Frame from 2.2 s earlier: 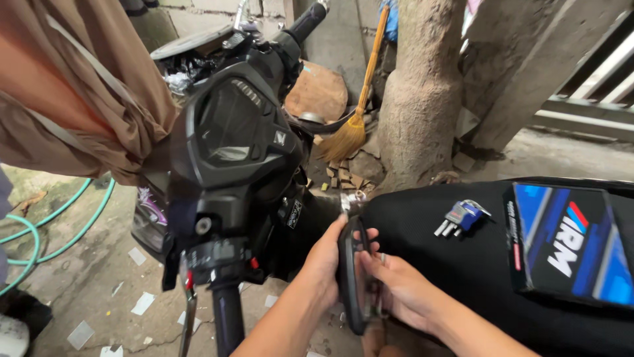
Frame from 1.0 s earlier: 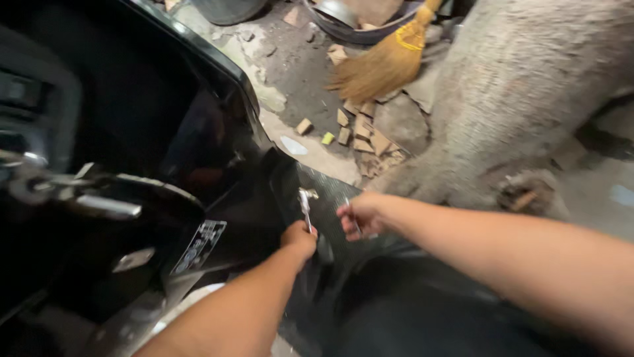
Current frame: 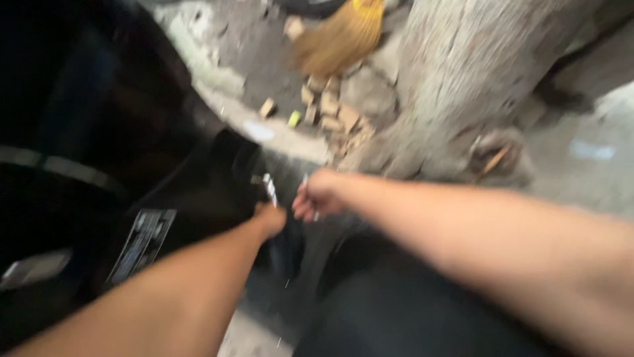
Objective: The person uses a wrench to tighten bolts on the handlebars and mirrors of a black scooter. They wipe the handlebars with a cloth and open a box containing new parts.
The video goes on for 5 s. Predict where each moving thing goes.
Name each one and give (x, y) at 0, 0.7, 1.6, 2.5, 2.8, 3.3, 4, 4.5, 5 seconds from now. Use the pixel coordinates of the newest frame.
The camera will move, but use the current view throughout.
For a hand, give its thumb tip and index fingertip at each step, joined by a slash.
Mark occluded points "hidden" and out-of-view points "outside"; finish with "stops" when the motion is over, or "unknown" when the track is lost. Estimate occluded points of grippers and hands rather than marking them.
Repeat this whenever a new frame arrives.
black side mirror with chrome stem: (283, 248) (283, 261) outside hidden hidden hidden hidden hidden hidden
silver L-shaped hex key: (309, 198) (298, 208) outside hidden hidden hidden hidden hidden hidden
left hand: (279, 209)/(276, 209) (283, 200)/(289, 197) outside unknown
right hand: (300, 188)/(297, 195) (285, 196)/(281, 207) outside unknown

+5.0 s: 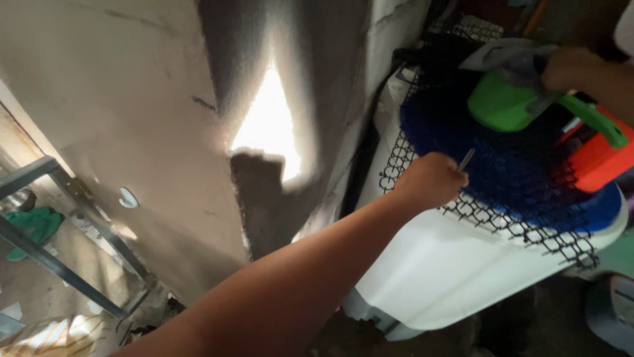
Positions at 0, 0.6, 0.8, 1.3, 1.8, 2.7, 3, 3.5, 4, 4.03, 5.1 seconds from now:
silver L-shaped hex key: (464, 164) (438, 139) (382, 188) outside hidden hidden hidden hidden hidden hidden hidden
gray microfiber cloth: (515, 64) (491, 49) (477, 40) (298, 249) outside hidden hidden hidden hidden hidden hidden
left hand: (467, 179)/(459, 190) (439, 151)/(445, 151) (412, 154)/(425, 178) (164, 279)/(233, 282) outside unknown
right hand: (581, 34)/(599, 35) outside outside (369, 87)/(297, 108) outside unknown

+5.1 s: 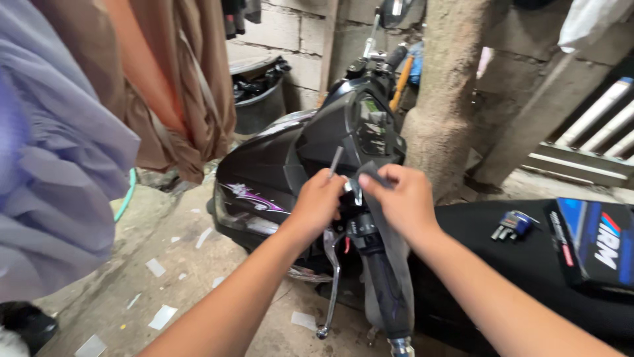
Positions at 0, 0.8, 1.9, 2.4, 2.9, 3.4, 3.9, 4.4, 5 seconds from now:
silver L-shaped hex key: (335, 164) (297, 177) (334, 176) (329, 165) (323, 167) (295, 38) (372, 127) (394, 117) (415, 141)
gray microfiber cloth: (388, 243) (386, 271) (388, 251) (423, 266) (383, 284) (348, 57) (301, 151) (394, 143) (394, 143)
left hand: (345, 178)/(341, 191) (307, 184)/(308, 205) (344, 191)/(336, 203) (327, 171)/(332, 197) (314, 164)/(325, 197) (319, 86)/(307, 99) (372, 139)/(362, 137) (383, 115)/(381, 128) (418, 122)/(407, 122)
right hand: (366, 183)/(379, 186) (397, 226)/(401, 223) (390, 199)/(387, 188) (388, 180)/(383, 162) (414, 236)/(411, 223) outside (381, 141)/(382, 115) (415, 120)/(394, 125) (449, 117)/(467, 86)

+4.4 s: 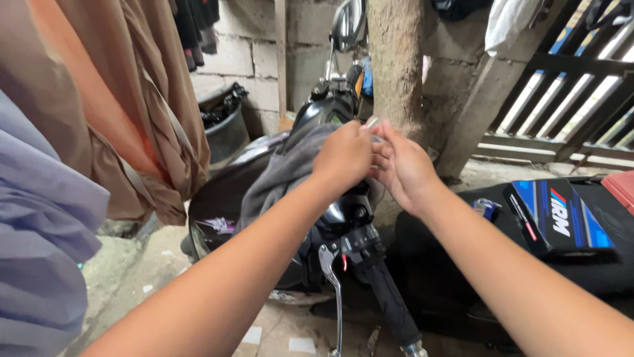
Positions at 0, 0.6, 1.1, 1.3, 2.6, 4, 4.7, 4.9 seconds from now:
silver L-shaped hex key: (369, 125) (389, 144) (407, 72) (372, 54) hidden hidden (343, 67) (343, 66)
left hand: (360, 125)/(357, 137) (389, 126)/(378, 128) (334, 81)/(329, 85) (308, 67)/(303, 74) (321, 40)/(335, 59) (326, 44)/(339, 55) (322, 47)/(323, 67) (324, 45)/(329, 65)
right hand: (388, 126)/(369, 132) (418, 119)/(429, 90) (418, 66)/(408, 67) (380, 47)/(373, 53) (341, 72)/(345, 67) (337, 66)/(339, 72) (349, 58)/(356, 59) (348, 73)/(355, 68)

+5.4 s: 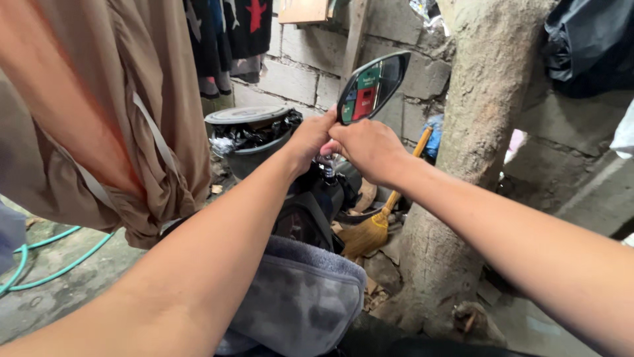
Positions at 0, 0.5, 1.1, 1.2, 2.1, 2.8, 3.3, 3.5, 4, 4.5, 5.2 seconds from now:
silver L-shaped hex key: hidden hidden (356, 136) (352, 138) (358, 76) (353, 135) (324, 146) (321, 148) hidden hidden hidden
left hand: (332, 107)/(346, 128) (334, 108)/(346, 131) (335, 107)/(347, 124) (336, 106)/(341, 133) (338, 111)/(341, 135) (333, 122)/(344, 136) (326, 122)/(338, 133) (332, 112)/(341, 130) (334, 94)/(339, 117) (338, 108)/(350, 123) (362, 125)/(365, 146)
right hand: (326, 147)/(342, 147) (317, 153)/(343, 152) (386, 123)/(371, 123) (394, 122)/(366, 114) (376, 56)/(355, 65) (338, 128)/(334, 130) (332, 138)/(337, 136) (334, 139)/(333, 134) (339, 112)/(343, 122) (324, 118)/(340, 126) (330, 125)/(342, 136)

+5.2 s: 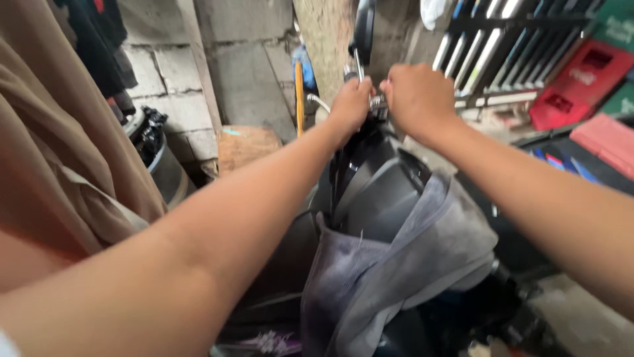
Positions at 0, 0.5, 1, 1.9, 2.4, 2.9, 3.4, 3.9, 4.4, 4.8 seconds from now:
silver L-shaped hex key: hidden hidden hidden hidden (420, 113) (401, 108) (399, 110) (403, 103) (399, 103) (391, 101)
left hand: (368, 79)/(373, 95) (362, 67)/(386, 80) (358, 64)/(386, 86) (351, 62)/(380, 97) (350, 63)/(379, 92) (351, 63)/(380, 98) (348, 66)/(379, 98) (369, 62)/(389, 93) (363, 66)/(380, 93) (352, 65)/(369, 87)
right hand: (384, 86)/(395, 90) (386, 94)/(398, 102) (384, 102)/(398, 105) (381, 82)/(397, 110) (490, 98)/(456, 103) (441, 97)/(440, 112) (435, 88)/(441, 106) (408, 76)/(406, 93) (389, 94)/(399, 102) (373, 93)/(384, 102)

